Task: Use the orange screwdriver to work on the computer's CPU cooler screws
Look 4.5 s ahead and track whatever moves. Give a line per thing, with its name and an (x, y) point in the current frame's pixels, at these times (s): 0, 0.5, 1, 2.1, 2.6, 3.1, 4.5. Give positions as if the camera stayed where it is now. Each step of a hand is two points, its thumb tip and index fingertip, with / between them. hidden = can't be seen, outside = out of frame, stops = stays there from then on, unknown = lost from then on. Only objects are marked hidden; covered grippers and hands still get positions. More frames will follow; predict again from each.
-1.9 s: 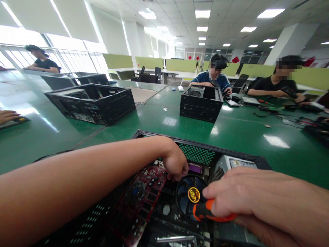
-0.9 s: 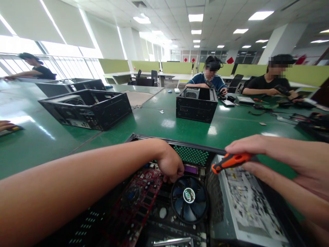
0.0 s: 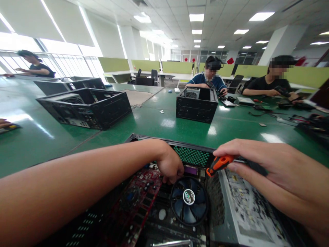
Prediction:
orange and black screwdriver: (217, 165) (217, 165) (218, 164) (216, 165) (212, 164) (212, 164) (224, 203)
right hand: (226, 157)/(210, 163) (224, 161)/(207, 162) (224, 169)/(209, 160) (226, 158)/(208, 162) (220, 156)/(201, 161) (221, 156)/(201, 161) (220, 217)/(224, 198)

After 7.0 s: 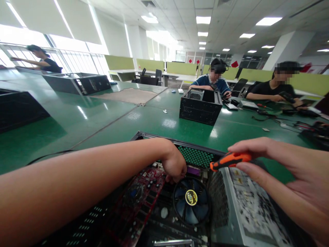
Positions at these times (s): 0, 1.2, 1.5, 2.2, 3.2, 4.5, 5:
orange and black screwdriver: (226, 162) (224, 164) (223, 164) (219, 166) (227, 201) hidden hidden
right hand: (234, 164)/(227, 159) (222, 171)/(216, 159) (224, 155)/(219, 163) (222, 167)/(204, 158) (225, 205)/(207, 192) unknown

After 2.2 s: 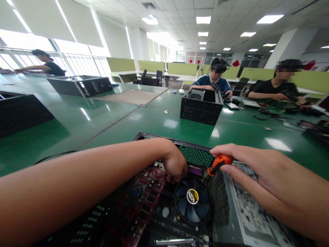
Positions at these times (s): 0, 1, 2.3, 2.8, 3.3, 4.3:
orange and black screwdriver: (217, 164) (224, 197) hidden hidden (236, 165) (228, 167)
right hand: (221, 165)/(203, 157) (222, 202)/(206, 189) unknown

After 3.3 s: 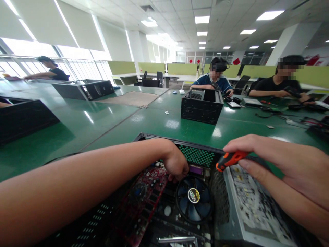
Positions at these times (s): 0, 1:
orange and black screwdriver: (227, 161) (221, 163)
right hand: (236, 160)/(222, 161) (221, 158)/(215, 165)

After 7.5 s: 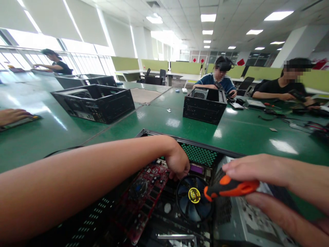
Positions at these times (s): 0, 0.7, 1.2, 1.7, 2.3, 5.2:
orange and black screwdriver: (224, 189) (231, 163) (236, 160) (228, 159) (231, 164) (250, 206)
left hand: (176, 181)/(179, 180) (179, 179)/(181, 179) (178, 179)/(181, 179) (178, 178)/(182, 179) (178, 181)/(183, 179) (182, 184)/(187, 182)
right hand: (223, 211)/(211, 192) (230, 174)/(220, 158) (231, 157)/(250, 167) (239, 158)/(221, 157) (231, 161)/(234, 168) (259, 201)/(225, 198)

